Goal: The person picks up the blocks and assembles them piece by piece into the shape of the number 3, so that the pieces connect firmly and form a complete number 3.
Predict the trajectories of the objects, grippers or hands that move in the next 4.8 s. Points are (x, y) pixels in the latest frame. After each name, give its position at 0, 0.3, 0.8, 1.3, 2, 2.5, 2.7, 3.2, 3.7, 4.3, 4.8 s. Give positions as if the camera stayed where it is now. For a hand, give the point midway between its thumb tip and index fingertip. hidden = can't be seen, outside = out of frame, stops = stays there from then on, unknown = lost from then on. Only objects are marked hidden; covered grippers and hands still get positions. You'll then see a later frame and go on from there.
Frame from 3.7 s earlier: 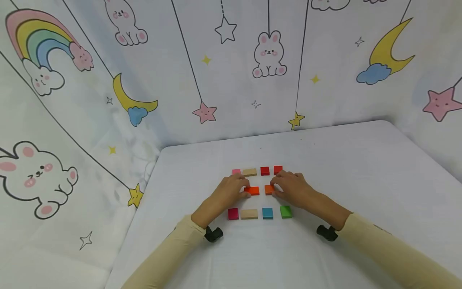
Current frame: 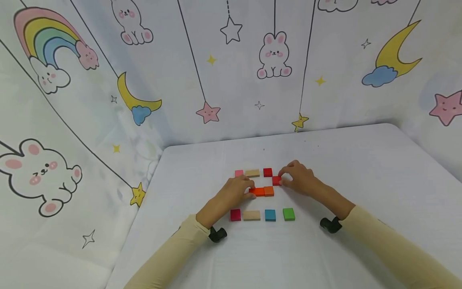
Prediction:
right hand: (282, 181) (279, 182) (276, 182) (276, 182) (276, 177) (273, 172) stops

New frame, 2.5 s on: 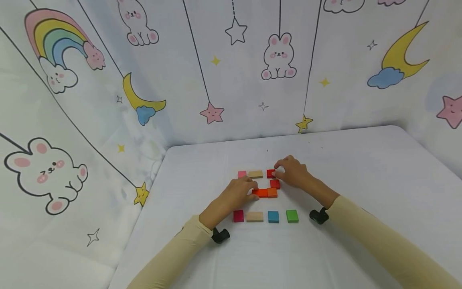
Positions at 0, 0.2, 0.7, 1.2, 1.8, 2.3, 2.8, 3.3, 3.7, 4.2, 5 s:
right hand: (277, 173) (275, 174) (277, 172) (278, 172) (278, 173) (278, 174) (278, 173) (271, 170) (261, 172) stops

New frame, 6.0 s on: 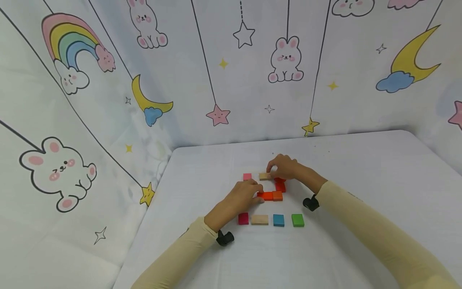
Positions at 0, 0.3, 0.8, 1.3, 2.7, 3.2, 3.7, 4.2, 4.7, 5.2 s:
right hand: (269, 177) (269, 177) (266, 175) (256, 175) (256, 178) (258, 177) (258, 178) (260, 176) (279, 179) (296, 203)

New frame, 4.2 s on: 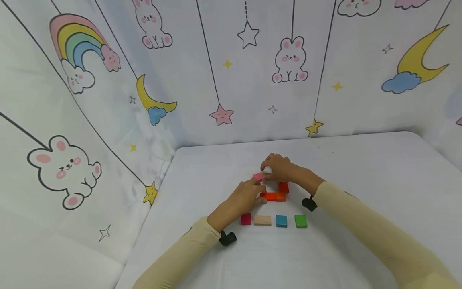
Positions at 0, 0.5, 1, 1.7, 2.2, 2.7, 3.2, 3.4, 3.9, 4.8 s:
green square block: (300, 221) (300, 221) (300, 221) (301, 221) (298, 219) (291, 210) (287, 207) stops
right hand: (263, 176) (282, 179) (300, 204) (309, 227) (305, 223) (298, 213) (294, 209) (293, 208) (294, 207) (285, 223)

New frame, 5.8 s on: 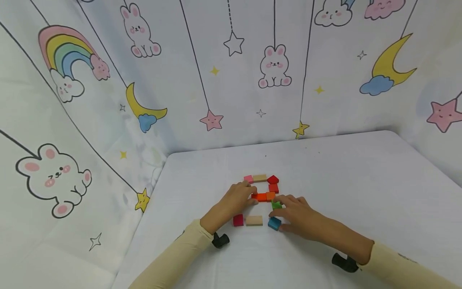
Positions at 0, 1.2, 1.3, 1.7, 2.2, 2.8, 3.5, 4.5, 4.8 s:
blue square block: (274, 223) (279, 215) stops
plain wooden rectangular block: (254, 220) (254, 220) (254, 220) (254, 220) (254, 220) (254, 220) (256, 220) (263, 220) (264, 220)
right hand: (277, 226) (282, 221) (283, 220) (282, 220) (277, 218) (263, 221) (264, 223) (272, 224) (273, 224)

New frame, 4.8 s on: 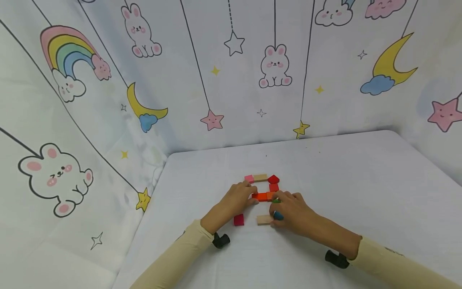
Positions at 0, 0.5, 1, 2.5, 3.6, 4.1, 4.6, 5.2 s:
magenta square block: (239, 220) (239, 220) (239, 220) (240, 219) (250, 218) stops
right hand: (273, 223) (272, 222) (261, 221) (244, 224) (255, 226) stops

